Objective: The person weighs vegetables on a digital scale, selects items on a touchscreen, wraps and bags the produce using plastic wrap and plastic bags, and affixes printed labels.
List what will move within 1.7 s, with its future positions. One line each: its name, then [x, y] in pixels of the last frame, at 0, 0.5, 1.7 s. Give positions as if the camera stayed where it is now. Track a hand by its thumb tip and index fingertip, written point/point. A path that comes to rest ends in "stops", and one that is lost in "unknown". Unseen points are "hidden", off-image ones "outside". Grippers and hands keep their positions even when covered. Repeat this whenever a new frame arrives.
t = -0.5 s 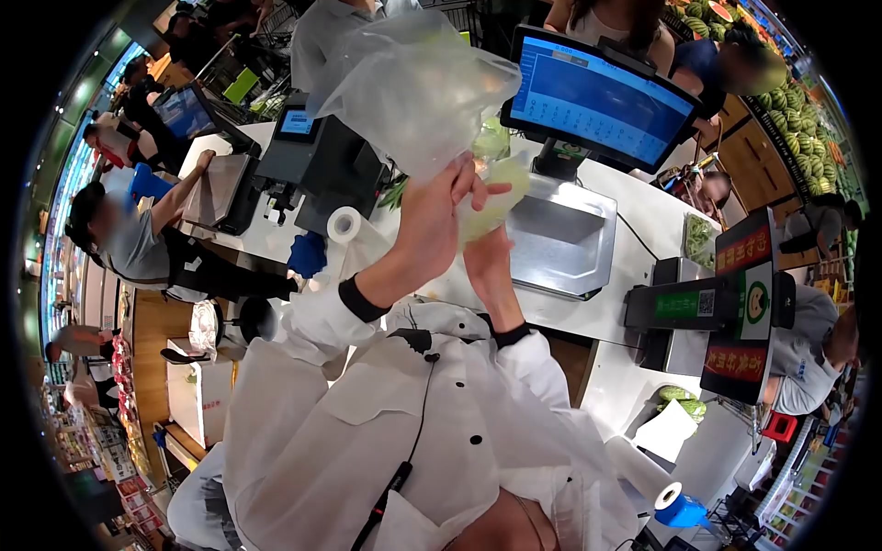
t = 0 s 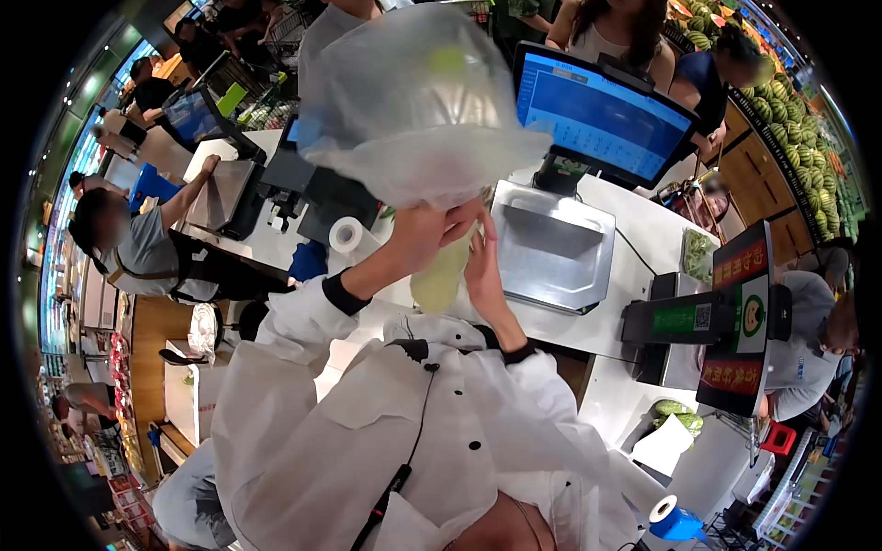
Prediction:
pale green gourd: [440, 270] [489, 266] [306, 286]
clear plastic bag: [420, 110] [462, 105] [284, 235]
left hand: [463, 174]/[470, 202] [492, 163]/[496, 188] [269, 239]/[270, 226]
right hand: [457, 261]/[485, 208] [455, 255]/[458, 224] [307, 266]/[300, 277]

